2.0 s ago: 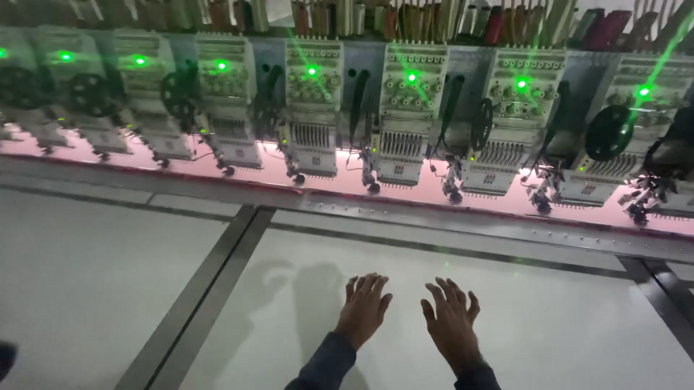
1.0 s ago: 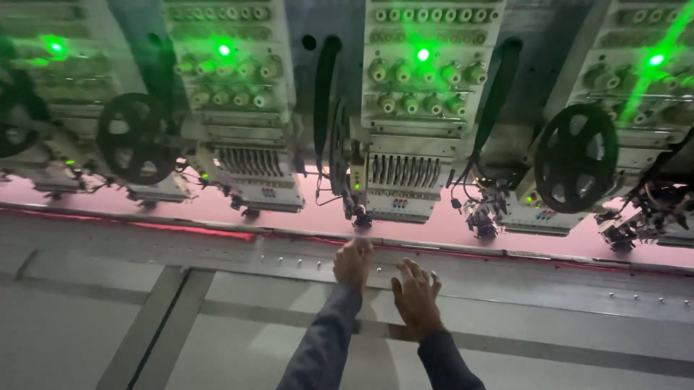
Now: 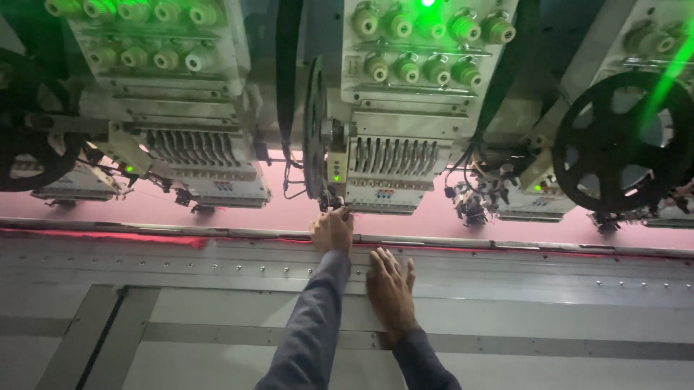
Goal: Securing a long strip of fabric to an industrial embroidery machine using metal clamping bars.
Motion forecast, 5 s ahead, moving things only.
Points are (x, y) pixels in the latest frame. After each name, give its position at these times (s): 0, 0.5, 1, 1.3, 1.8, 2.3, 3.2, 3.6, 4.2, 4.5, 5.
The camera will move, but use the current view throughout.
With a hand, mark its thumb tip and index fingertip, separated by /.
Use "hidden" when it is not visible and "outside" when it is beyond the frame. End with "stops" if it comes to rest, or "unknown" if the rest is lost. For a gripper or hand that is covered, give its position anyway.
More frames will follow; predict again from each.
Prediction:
left hand: (351, 215)/(346, 209) (351, 235)/(353, 229) (374, 327)/(390, 328) (357, 297)/(364, 293) (342, 277)/(344, 276) (392, 282)/(390, 273) (492, 219)/(489, 211) (488, 213)/(479, 212) (492, 217)/(490, 209) (493, 224)/(494, 222) (560, 299)/(570, 309)
right hand: (370, 275)/(370, 253) (376, 263)/(371, 258) (358, 214)/(361, 214) (350, 208)/(350, 204) (358, 231)/(348, 217) (413, 274)/(405, 279) (578, 287)/(570, 285) (586, 286)/(577, 284) (589, 285)/(581, 283) (590, 283)/(579, 281) (521, 237)/(528, 241)

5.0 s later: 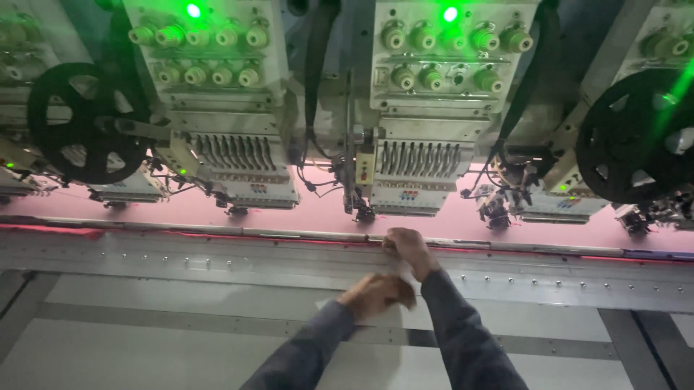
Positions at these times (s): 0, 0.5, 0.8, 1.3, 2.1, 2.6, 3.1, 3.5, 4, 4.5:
left hand: (405, 297)/(412, 307) (406, 292)/(410, 297) (405, 284)/(407, 288) (446, 258)/(452, 259) (505, 221)/(506, 221) (520, 230)/(521, 230) (564, 310)/(566, 312) (535, 269)/(543, 270) (544, 264)/(551, 265) outside
right hand: (388, 238)/(389, 241) (393, 217)/(385, 207) (388, 215)/(389, 215) (490, 256)/(481, 250) (562, 274)/(555, 268) (564, 272)/(554, 267) (533, 232)/(526, 234) (541, 216)/(543, 218) (530, 277)/(512, 274) outside

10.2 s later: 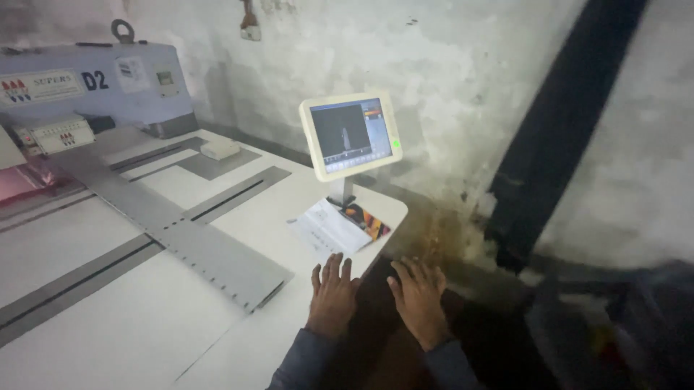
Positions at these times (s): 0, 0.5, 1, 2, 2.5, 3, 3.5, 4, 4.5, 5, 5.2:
left hand: (356, 280)/(348, 262) (361, 197)/(350, 183) (345, 165)/(316, 170) (315, 157)/(296, 164) (318, 159)/(297, 161) (334, 189)/(319, 180) (296, 248)/(281, 236) outside outside unknown
right hand: (391, 280)/(393, 265) (388, 192)/(387, 186) (394, 153)/(406, 150) (400, 141)/(399, 144) (391, 147)/(395, 147) (372, 183)/(380, 171) (317, 232)/(317, 218) outside outside unknown

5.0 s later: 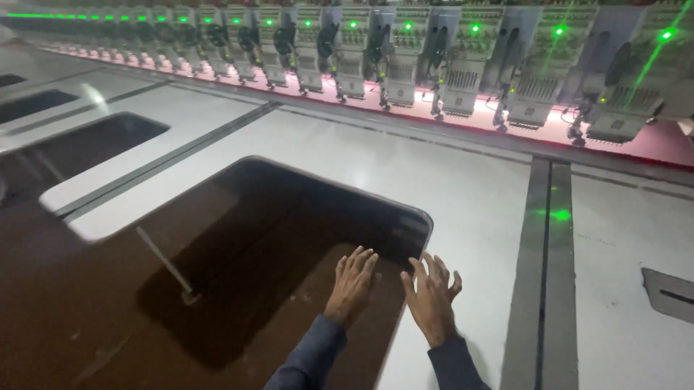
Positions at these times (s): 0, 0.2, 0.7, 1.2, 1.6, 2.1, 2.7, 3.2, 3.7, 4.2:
left hand: (378, 276)/(377, 257) (284, 228)/(287, 214) (196, 178)/(202, 168) (173, 152)/(182, 146) (190, 135)/(198, 131) (266, 135)/(269, 135) (334, 147)/(337, 150) (341, 150)/(344, 150) stops
right hand: (404, 274)/(409, 262) (305, 226)/(316, 219) (203, 172)/(215, 169) (183, 149)/(195, 149) (196, 135)/(206, 135) (267, 132)/(278, 137) (328, 155)/(335, 158) (331, 148)/(341, 156) (330, 148)/(337, 154) (333, 157)/(338, 156)

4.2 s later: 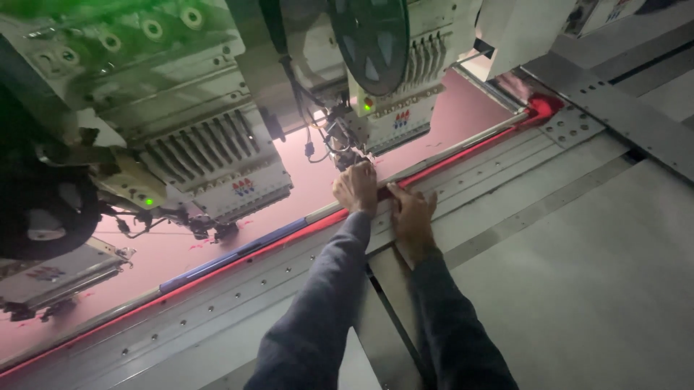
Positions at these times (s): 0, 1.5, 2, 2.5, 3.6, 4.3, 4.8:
left hand: (371, 170)/(374, 173) (370, 215)/(374, 209) (219, 234)/(221, 230) (227, 233)/(231, 224) (168, 258)/(169, 255) (210, 242)/(211, 236) (218, 242)/(217, 236)
right hand: (393, 197)/(389, 184) (404, 158)/(399, 143) (294, 225)/(291, 219) (263, 248)/(262, 243) (241, 259)/(235, 258) (267, 254)/(258, 253) (268, 251)/(260, 249)

